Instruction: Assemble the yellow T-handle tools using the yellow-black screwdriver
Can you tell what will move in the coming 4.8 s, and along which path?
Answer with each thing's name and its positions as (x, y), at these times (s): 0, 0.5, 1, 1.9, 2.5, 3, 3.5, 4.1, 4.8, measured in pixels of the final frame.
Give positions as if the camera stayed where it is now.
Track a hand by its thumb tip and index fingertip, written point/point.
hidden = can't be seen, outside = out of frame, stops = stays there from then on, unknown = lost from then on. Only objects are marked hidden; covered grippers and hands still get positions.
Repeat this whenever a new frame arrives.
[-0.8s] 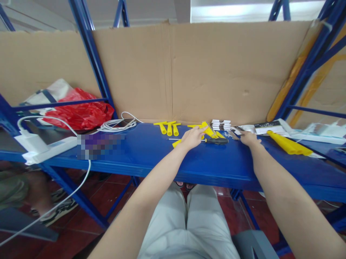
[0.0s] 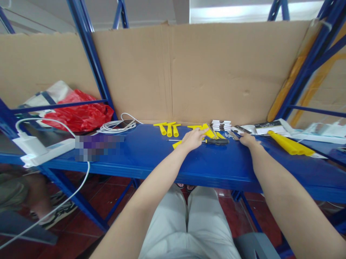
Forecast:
left hand: (203, 135)/(207, 130) (203, 135)/(208, 130) (204, 135)/(208, 130) (203, 138)/(208, 133) (204, 138)/(208, 135) (204, 138)/(208, 134) (206, 140)/(211, 137) (206, 139)/(211, 136) (204, 137)/(206, 127)
right hand: (237, 136)/(237, 133) (233, 137)/(231, 137) (233, 137)/(233, 139) unknown

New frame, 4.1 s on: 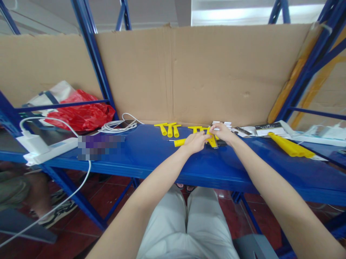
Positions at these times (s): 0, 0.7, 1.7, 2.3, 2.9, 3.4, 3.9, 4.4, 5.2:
yellow T-handle scraper tool: (197, 140) (196, 138) (183, 129) (186, 134) (187, 136) (188, 138) (192, 141) stops
left hand: (206, 140)/(211, 137) (204, 138)/(207, 127) (187, 118)/(188, 113) (191, 125)/(188, 124) (193, 127)/(190, 125) (195, 128)/(192, 127) (202, 134)/(200, 132) (201, 133)/(201, 131) (203, 132)/(203, 131)
right hand: (209, 130)/(209, 131) (204, 130)/(208, 133) (232, 135)/(236, 138) (234, 139)/(232, 140) (231, 140)/(230, 138) (229, 134)/(226, 135) (205, 125)/(208, 125) (203, 128)/(206, 127) (206, 126)/(210, 123)

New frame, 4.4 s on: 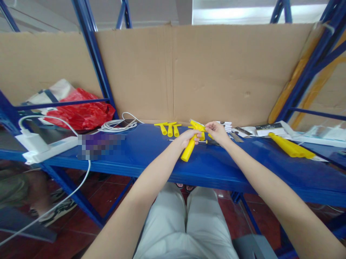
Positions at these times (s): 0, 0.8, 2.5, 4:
yellow-black screwdriver: (207, 142) (207, 142) (208, 132) (241, 118)
left hand: (201, 133)/(201, 131) (203, 132)/(203, 130) (191, 131)/(189, 128) (191, 133)/(189, 131)
right hand: (203, 128)/(206, 127) (206, 126)/(210, 123) (225, 133)/(226, 129) (269, 108)/(268, 112)

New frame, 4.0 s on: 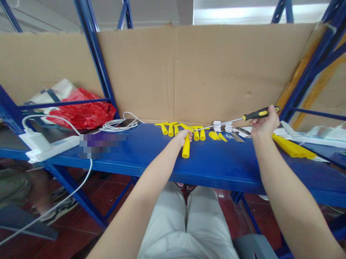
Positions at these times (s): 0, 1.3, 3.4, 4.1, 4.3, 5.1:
yellow-black screwdriver: (242, 118) (241, 119) hidden (229, 122) stops

